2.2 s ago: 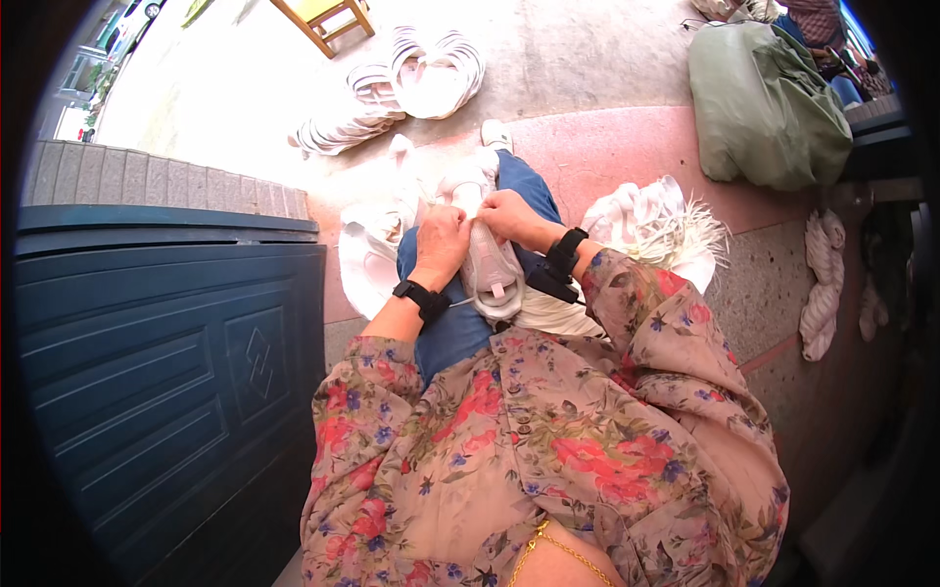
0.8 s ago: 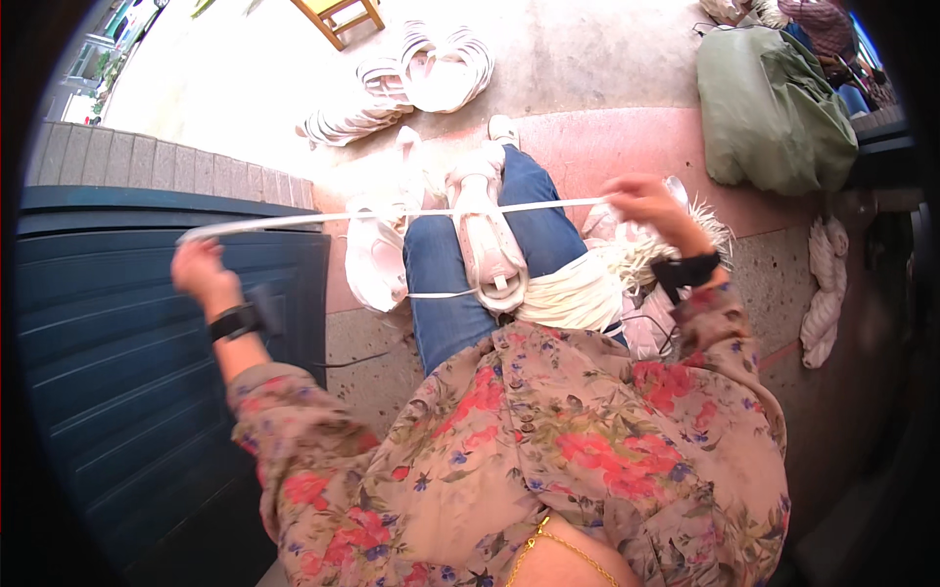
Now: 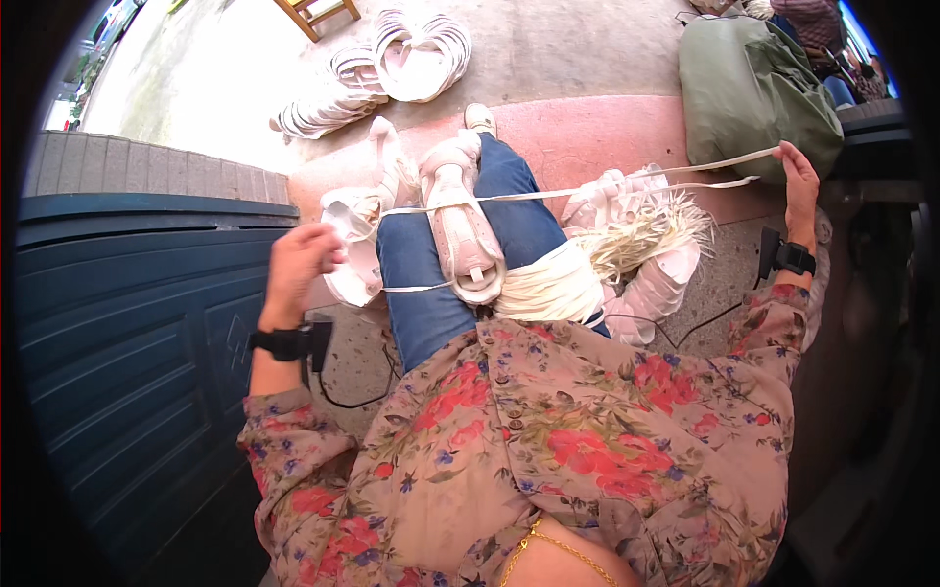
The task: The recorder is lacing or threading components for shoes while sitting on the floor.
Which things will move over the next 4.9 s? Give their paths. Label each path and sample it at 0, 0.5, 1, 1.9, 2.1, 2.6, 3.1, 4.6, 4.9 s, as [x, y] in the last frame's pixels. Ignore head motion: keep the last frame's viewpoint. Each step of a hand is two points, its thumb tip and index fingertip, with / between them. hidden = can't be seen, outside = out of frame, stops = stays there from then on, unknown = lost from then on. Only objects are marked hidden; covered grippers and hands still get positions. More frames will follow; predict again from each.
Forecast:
pale pink shoe upper: [461, 235] [469, 240] [472, 243] [473, 246] [481, 249] [449, 239] [457, 240] [456, 252] [455, 255]
white flat shoelace: [492, 198] [480, 201] [470, 203] [469, 207] [473, 204] [460, 202] stops
left hand: [331, 235]/[334, 228] [465, 201]/[469, 210] [461, 203]/[467, 208] [462, 214]/[460, 210] [470, 211]/[463, 215] [427, 233]/[432, 227] [434, 211]/[429, 213] [441, 224]/[432, 221] [443, 222]/[432, 219]
right hand: [788, 153]/[789, 139] [500, 212]/[494, 210] [484, 199]/[484, 202] [479, 216]/[488, 211] [481, 211]/[486, 209] [471, 271]/[469, 268] [474, 208]/[479, 214] [449, 220]/[457, 222] [455, 226]/[456, 224]

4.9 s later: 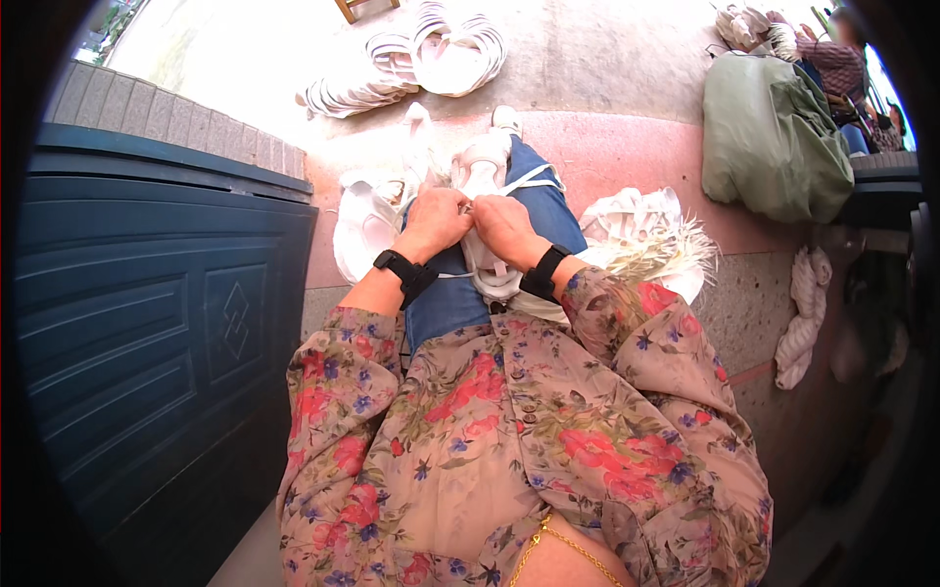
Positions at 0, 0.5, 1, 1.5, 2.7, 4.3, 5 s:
pale pink shoe upper: [485, 245] [490, 226] stops
white flat shoelace: [495, 192] [499, 198] [513, 199] [502, 197] [593, 114] [586, 103] [570, 98]
left hand: [470, 213]/[458, 209] [447, 199]/[457, 188] [529, 244]/[528, 244] [504, 216]/[501, 217] [495, 173]/[502, 166] [501, 184]/[509, 168] [506, 185]/[511, 176]
right hand: [481, 220]/[481, 218] [543, 249]/[547, 248] [537, 203]/[524, 210] [508, 208]/[494, 204] unknown

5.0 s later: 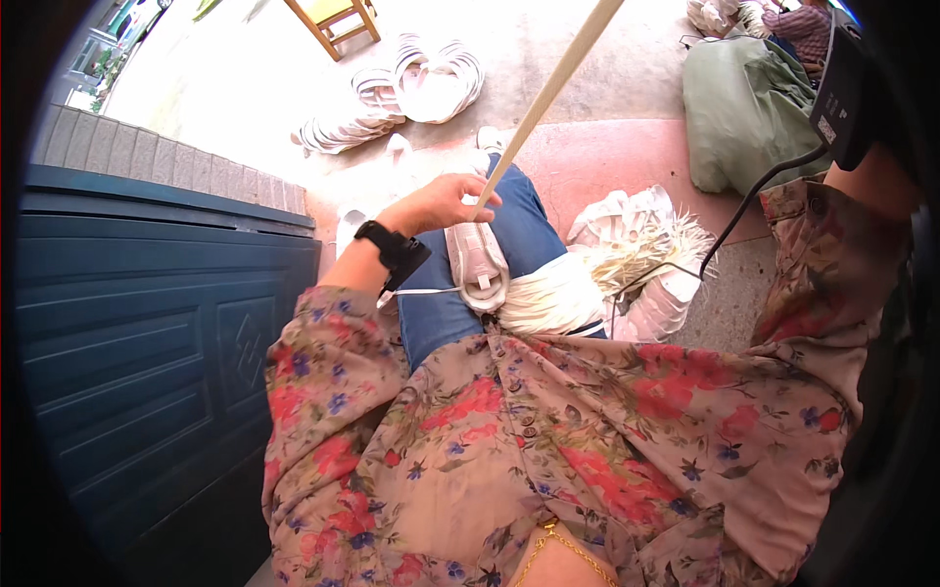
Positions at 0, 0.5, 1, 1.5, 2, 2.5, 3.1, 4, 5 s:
white flat shoelace: [536, 112] [472, 222] [473, 223] [476, 225] [473, 226] [464, 234] [467, 221] [477, 218] [480, 200]
left hand: [484, 203]/[490, 194] [205, 271]/[202, 282] [447, 227]/[445, 226] [457, 214]/[451, 211] [456, 212]/[446, 216] [298, 195]/[298, 199] [347, 226]/[353, 219] [458, 229]/[451, 231] [465, 209]/[462, 205]

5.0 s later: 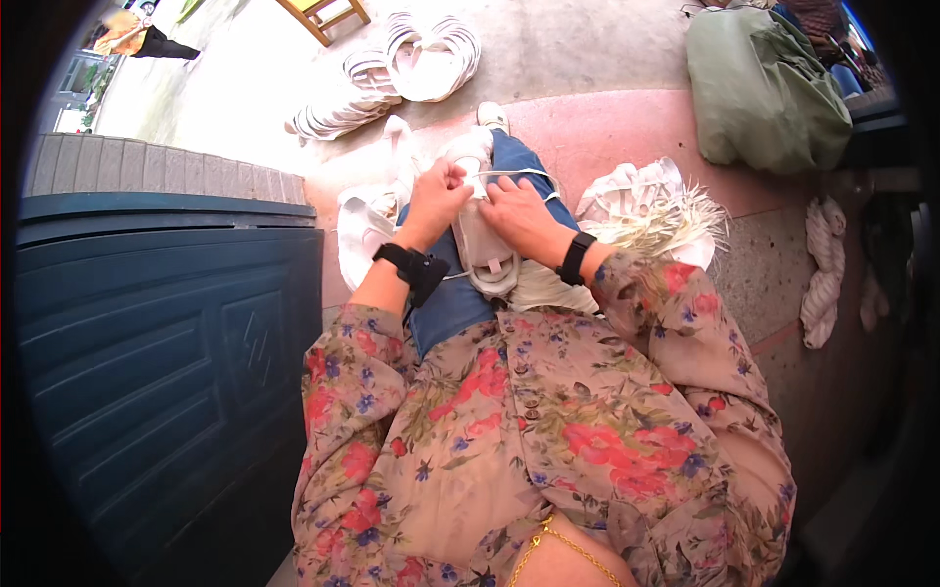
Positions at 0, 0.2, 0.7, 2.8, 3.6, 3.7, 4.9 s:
white flat shoelace: [480, 179] [477, 174] [611, 144] [481, 205] stops
left hand: [466, 189]/[463, 185] [476, 171]/[468, 155] [473, 173]/[476, 158] [229, 180]/[230, 190] [446, 229]/[448, 232] [445, 229]/[447, 232] [460, 240]/[452, 234]
right hand: [497, 218]/[493, 213] [483, 202]/[484, 202] unknown

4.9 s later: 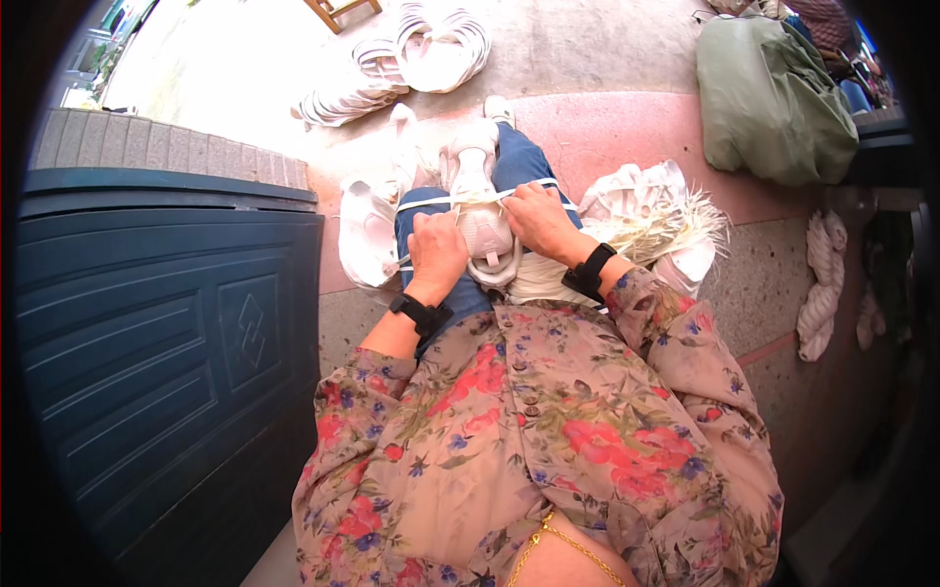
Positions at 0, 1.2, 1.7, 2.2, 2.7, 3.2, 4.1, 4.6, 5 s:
white flat shoelace: [479, 200] [630, 133] [468, 204] [473, 204] [576, 190] [555, 196] [474, 210] stops
left hand: [461, 230]/[453, 223] [468, 171]/[468, 154] [442, 203]/[442, 185] [437, 205]/[442, 186] [470, 203]/[473, 202] [472, 207]/[469, 212] [470, 215]/[470, 227] [462, 232]/[461, 232] [465, 225]/[464, 228]
right hand: [511, 216]/[512, 212] [829, 47]/[809, 22] [477, 221]/[468, 227] [517, 193]/[516, 202] [873, 159]/[869, 187] [769, 86]/[752, 87] [495, 219]/[497, 219] [505, 216]/[504, 213] [493, 213]/[497, 213]

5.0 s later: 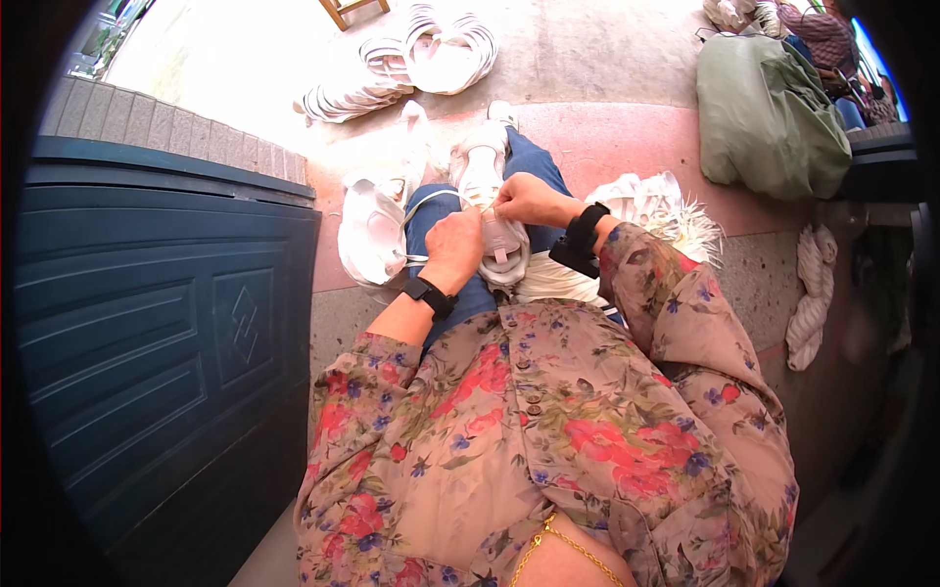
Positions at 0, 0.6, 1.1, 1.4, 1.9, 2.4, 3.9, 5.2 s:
left hand: [473, 223]/[471, 226] [482, 212]/[486, 220] [484, 212]/[490, 217] [485, 212]/[492, 215] [482, 212]/[491, 215] [448, 190]/[452, 203] [478, 213]/[478, 224] [487, 210]/[483, 211]
right hand: [501, 212]/[505, 213] [498, 211]/[497, 215] [503, 210]/[501, 210] [507, 204]/[501, 201] [502, 205]/[496, 197] [522, 204]/[521, 185] [495, 184]/[497, 184] [492, 196]/[491, 200]

